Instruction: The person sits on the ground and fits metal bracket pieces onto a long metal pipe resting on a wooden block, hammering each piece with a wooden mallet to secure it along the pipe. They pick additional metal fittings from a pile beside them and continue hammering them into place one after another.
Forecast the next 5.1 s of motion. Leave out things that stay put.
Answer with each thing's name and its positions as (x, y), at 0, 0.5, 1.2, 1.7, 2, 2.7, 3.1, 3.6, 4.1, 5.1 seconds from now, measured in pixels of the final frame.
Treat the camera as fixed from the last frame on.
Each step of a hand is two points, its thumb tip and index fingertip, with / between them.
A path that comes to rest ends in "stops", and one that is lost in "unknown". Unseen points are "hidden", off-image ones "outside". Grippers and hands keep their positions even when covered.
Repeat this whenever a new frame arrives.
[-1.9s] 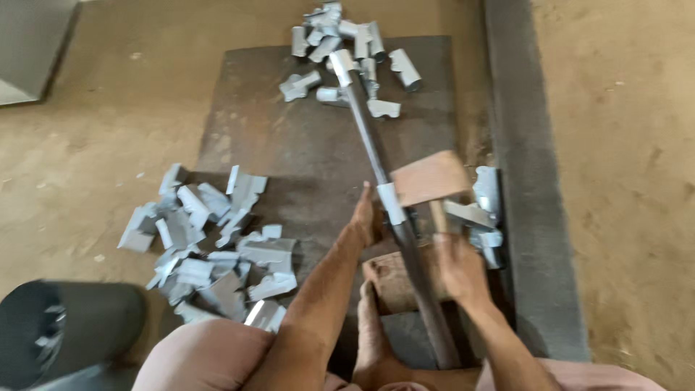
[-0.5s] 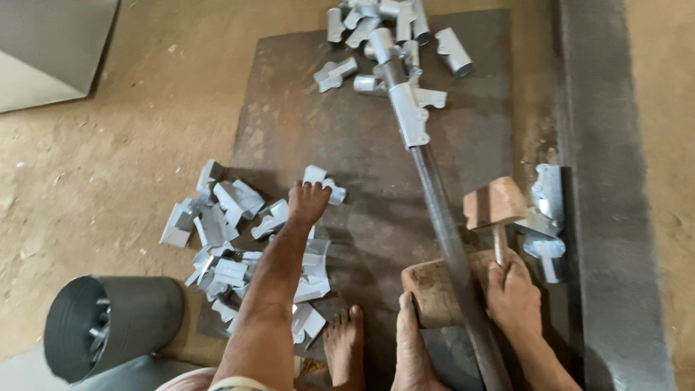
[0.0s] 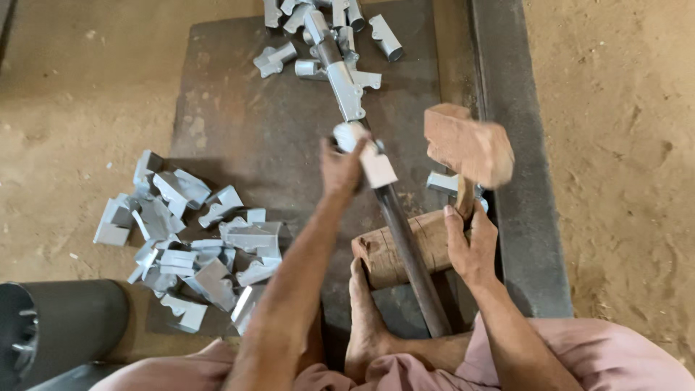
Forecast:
wooden mallet: (468, 147) (429, 201) (435, 188) (478, 158) (465, 168) (489, 165) (473, 176) (525, 194) (488, 152) (433, 156)
silver metal bracket: (365, 154) (379, 168) (383, 169) (380, 171) (379, 173) (378, 178) (383, 188) (378, 182) (350, 194) (385, 190)
left hand: (363, 139)/(342, 139) (389, 153)/(368, 152) (383, 148)/(351, 164) (374, 150)/(362, 166) (370, 149)/(376, 162) (361, 157)/(386, 170) (362, 159)/(389, 172) (366, 212)/(406, 199) (345, 158)/(338, 155) (349, 150)/(358, 162)
right hand: (450, 210)/(453, 209) (445, 242)/(461, 239) (450, 232)/(451, 238) (463, 215)/(455, 228) (462, 211)/(453, 235) (472, 207)/(456, 225) (451, 215)/(446, 228) (502, 204)/(487, 219) (465, 200)/(457, 211) (434, 208)/(434, 215)

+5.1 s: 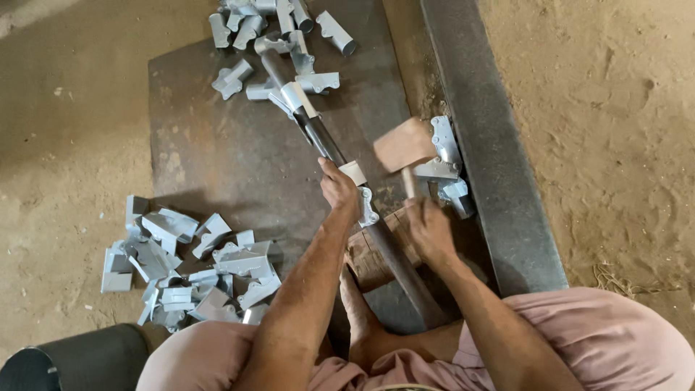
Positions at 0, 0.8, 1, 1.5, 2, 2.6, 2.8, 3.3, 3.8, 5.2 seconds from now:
wooden mallet: (405, 146) (461, 143) (388, 143) (435, 149) (425, 162) (417, 161) (423, 149) (450, 165) (432, 208) (491, 134)
silver metal bracket: (358, 193) (354, 182) (356, 184) (359, 183) (294, 106) stops
silver metal bracket: (212, 235) (212, 235) (212, 235) (212, 235) (212, 235) (268, 183) (340, 190) (345, 165) (350, 165) (350, 171)
left hand: (322, 157)/(337, 164) (342, 159)/(364, 159) (355, 156)/(372, 155) (346, 169)/(378, 183) (254, 172)/(242, 147) (264, 179)/(263, 166) (343, 182)/(345, 170) (345, 152)/(321, 146) (350, 152)/(333, 155) (347, 146)/(331, 167)
right hand: (416, 198)/(419, 203) (424, 197)/(429, 200) (416, 207)/(422, 208) (440, 202)/(445, 209) (433, 212)/(438, 224) (423, 210)/(425, 216) (428, 203)/(429, 212) (447, 210)/(456, 207) (421, 236)/(430, 208) (465, 203)/(466, 214)

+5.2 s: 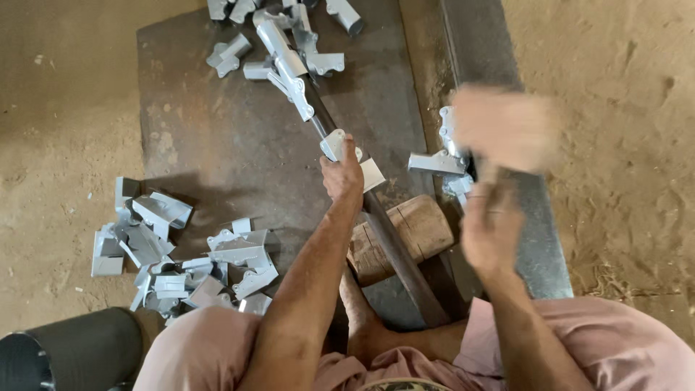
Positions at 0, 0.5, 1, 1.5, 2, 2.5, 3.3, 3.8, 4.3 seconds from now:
wooden mallet: (502, 128) (474, 132) (450, 134) (403, 163) (467, 115) (502, 115) (415, 121) (440, 129) (420, 126)
silver metal bracket: (352, 161) (350, 163) (347, 165) (349, 172) (352, 175) (340, 182) (367, 182) (364, 182) (361, 181)
left hand: (350, 134)/(332, 154) (343, 139)/(343, 149) (337, 140)/(358, 153) (333, 139)/(365, 146) (341, 147)/(350, 150) (364, 200)/(383, 185) (355, 144)/(327, 146) (323, 141)/(337, 163) (321, 140)/(337, 159)
right hand: (470, 199)/(469, 210) (462, 185)/(448, 200) (446, 181)/(437, 205) (425, 197)/(421, 207) (464, 170)/(456, 196) (485, 177)/(493, 185) (425, 196)/(424, 201) (422, 190)/(415, 195) (420, 189)/(417, 203)

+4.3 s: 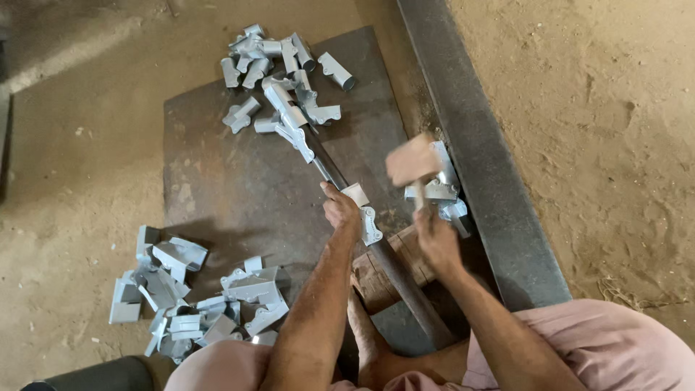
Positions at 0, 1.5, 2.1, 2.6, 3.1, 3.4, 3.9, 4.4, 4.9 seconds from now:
wooden mallet: (413, 161) (413, 194) (416, 180) (418, 182) (406, 182) (404, 177) (424, 185) (397, 212) (401, 194)
silver metal bracket: (363, 213) (356, 205) (329, 158) (285, 116) stops
silver metal bracket: (252, 285) (252, 285) (252, 285) (252, 285) (252, 284) (229, 219) (332, 191) (331, 182) (335, 184)
left hand: (324, 180)/(340, 198) (357, 178)/(375, 181) (337, 149)/(351, 161) (249, 152)/(247, 155) (247, 253)/(240, 252) (234, 213)/(233, 197) (329, 181)/(334, 178) (347, 167)/(334, 174) (350, 168)/(336, 172)
right hand: (419, 217)/(418, 232) (409, 226)/(416, 233) (430, 227)/(439, 239) (431, 232)/(446, 239) (423, 230)/(432, 231) (419, 223)/(425, 221) (444, 225)/(455, 220) (412, 240)/(418, 228) (422, 237)/(437, 228)

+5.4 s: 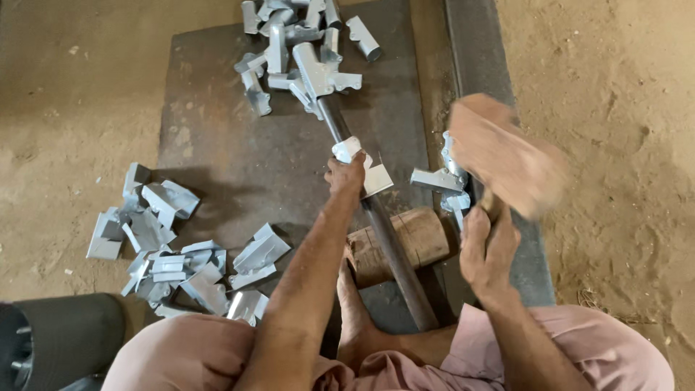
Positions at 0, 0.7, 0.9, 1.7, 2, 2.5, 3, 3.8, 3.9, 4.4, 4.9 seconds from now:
wooden mallet: (505, 154) (491, 139) (420, 171) (462, 148) (463, 146) (409, 191) (435, 176) (415, 142) (436, 132) (403, 145) (430, 122)
silver metal bracket: (363, 167) (360, 163) (358, 164) (357, 167) (359, 175) (361, 182) (350, 175) (370, 179) (368, 179) (367, 179) (358, 181)
left hand: (364, 152)/(335, 158) (357, 149)/(342, 161) (356, 149)/(348, 157) (347, 150)/(367, 161) (341, 157)/(371, 160) (347, 153)/(375, 162) (357, 200)/(375, 194) (359, 146)/(344, 162) (341, 141)/(341, 165) (332, 145)/(343, 165) (325, 150)/(344, 160)
right hand: (471, 219)/(471, 216) (458, 202)/(449, 214) (430, 206)/(431, 220) (447, 203)/(438, 229) (452, 192)/(444, 210) (443, 197)/(433, 217) (420, 219)/(423, 219) (427, 208)/(431, 211) (428, 206)/(426, 210) (415, 197)/(414, 212) (417, 197)/(417, 207)

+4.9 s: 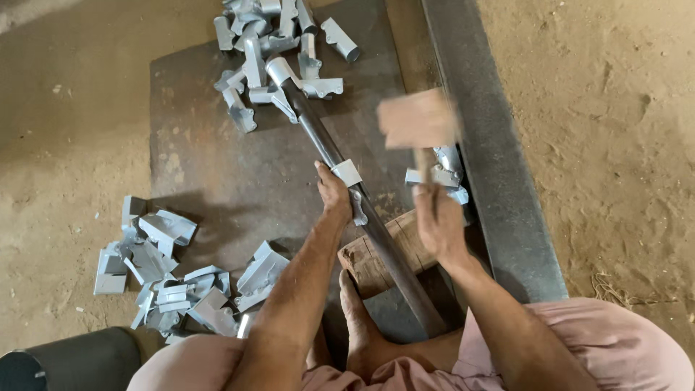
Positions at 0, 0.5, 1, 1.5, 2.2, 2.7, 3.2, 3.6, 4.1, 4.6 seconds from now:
wooden mallet: (418, 119) (369, 158) (394, 140) (452, 129) (429, 131) (434, 134) (428, 133) (437, 145) (420, 215) (411, 192)
silver metal bracket: (351, 189) (350, 181) (355, 184) (361, 195) (311, 122) stops
silver metal bracket: (262, 268) (262, 268) (262, 268) (262, 268) (262, 268) (274, 266) (286, 199) (353, 190) (343, 176) (345, 178)
left hand: (316, 160)/(337, 166) (328, 162)/(352, 165) (355, 160)/(366, 160) (343, 172)/(373, 193) (273, 276)/(255, 259) (280, 284)/(257, 272) (258, 177)/(259, 174) (357, 162)/(306, 155) (356, 152)/(343, 157) (358, 154)/(341, 157)
right hand: (414, 198)/(415, 207) (402, 202)/(411, 202) (412, 206)/(415, 205) (445, 187)/(442, 207) (431, 195)/(433, 213) (433, 194)/(436, 212) (428, 197)/(430, 213) (431, 211)/(440, 216) (427, 230)/(436, 213) (426, 228)/(439, 229)

